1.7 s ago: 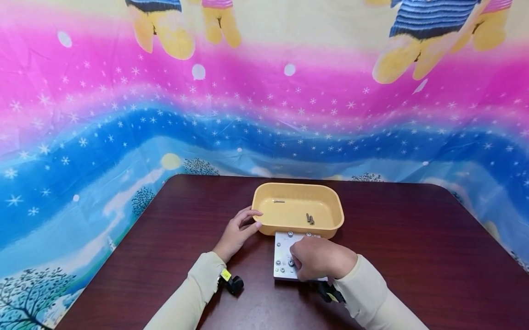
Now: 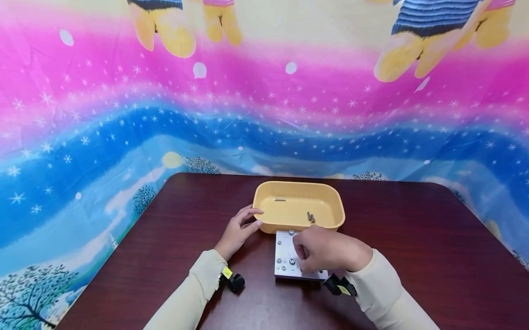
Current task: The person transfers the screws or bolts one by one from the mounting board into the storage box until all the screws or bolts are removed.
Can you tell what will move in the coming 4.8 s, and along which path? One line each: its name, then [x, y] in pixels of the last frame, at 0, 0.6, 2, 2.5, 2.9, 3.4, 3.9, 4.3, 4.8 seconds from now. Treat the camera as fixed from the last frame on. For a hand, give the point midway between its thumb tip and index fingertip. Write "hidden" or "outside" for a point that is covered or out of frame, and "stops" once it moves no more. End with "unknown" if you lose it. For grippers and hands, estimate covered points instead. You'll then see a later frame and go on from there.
small metal screw: [301, 267] [301, 250] [311, 215] [306, 214] [306, 215] [306, 217] stops
right hand: [307, 263] [310, 249] [314, 214] [310, 213] [309, 214] [308, 215] [308, 215] [309, 214] [310, 210]

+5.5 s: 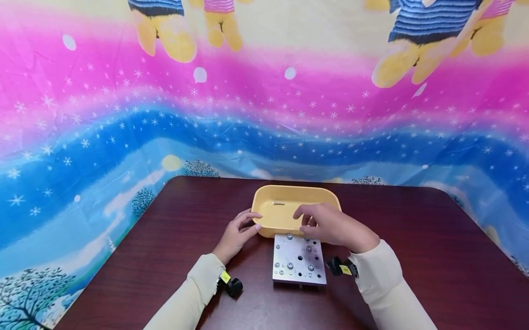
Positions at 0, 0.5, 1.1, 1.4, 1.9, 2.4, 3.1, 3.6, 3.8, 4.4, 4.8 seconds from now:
small metal screw: [281, 272] [281, 272] [281, 272] [281, 272] [281, 271] [281, 271] hidden hidden hidden [281, 262] [283, 253]
right hand: [300, 227] [293, 252] [286, 270] [285, 273] [286, 275] [287, 275] [289, 276] [288, 275] [286, 273] [287, 264] [288, 257]

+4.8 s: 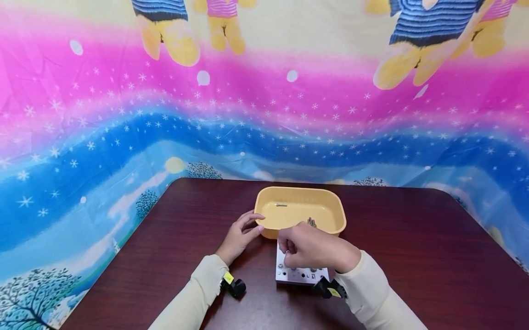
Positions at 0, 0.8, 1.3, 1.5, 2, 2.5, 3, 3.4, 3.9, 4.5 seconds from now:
small metal screw: [286, 254] [307, 221] [310, 218] [311, 218] [313, 218] [315, 220] [315, 222] hidden hidden hidden
right hand: [291, 258] [307, 220] [311, 217] [312, 218] [315, 216] [320, 217] [320, 222] [316, 221] [315, 222] [310, 219]

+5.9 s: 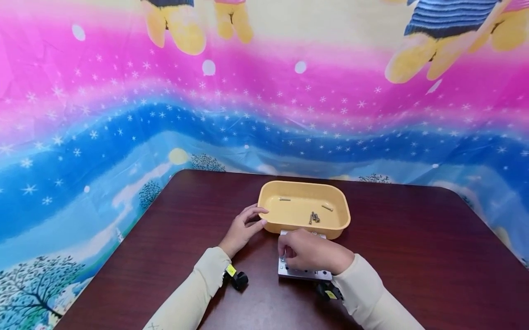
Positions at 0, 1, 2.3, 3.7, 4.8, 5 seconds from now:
small metal screw: [283, 259] [283, 259] [282, 256] [294, 245] [312, 221] [314, 219]
right hand: [287, 260] [288, 262] [287, 257] [297, 243] [315, 220] [319, 218]

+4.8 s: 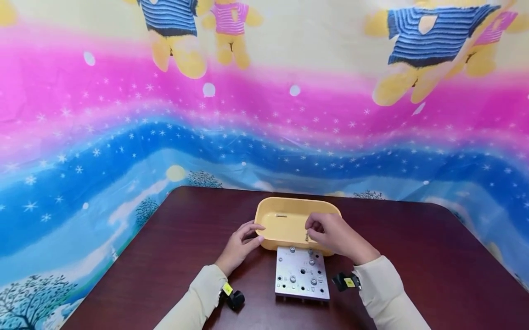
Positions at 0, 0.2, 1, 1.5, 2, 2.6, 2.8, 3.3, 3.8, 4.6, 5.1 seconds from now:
right hand: [310, 233] [314, 232] [315, 224] [313, 226] [312, 226] [311, 223] [310, 220] [310, 222] [304, 230] [284, 255] [283, 261]

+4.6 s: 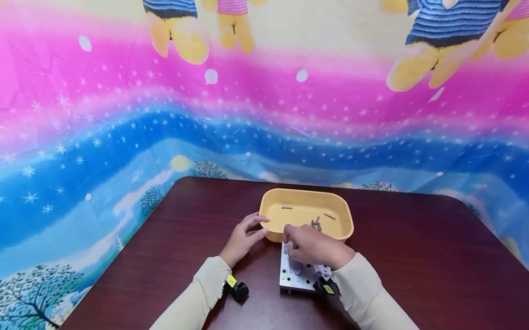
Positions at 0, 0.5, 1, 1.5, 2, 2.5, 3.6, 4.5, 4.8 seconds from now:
small metal screw: [285, 251] [286, 252] [285, 253] [285, 252] [285, 253] [285, 252] [285, 250] [291, 239] [299, 235]
right hand: [290, 250] [288, 255] [288, 256] [289, 255] [289, 253] [289, 255] [289, 253] [296, 242] [305, 235]

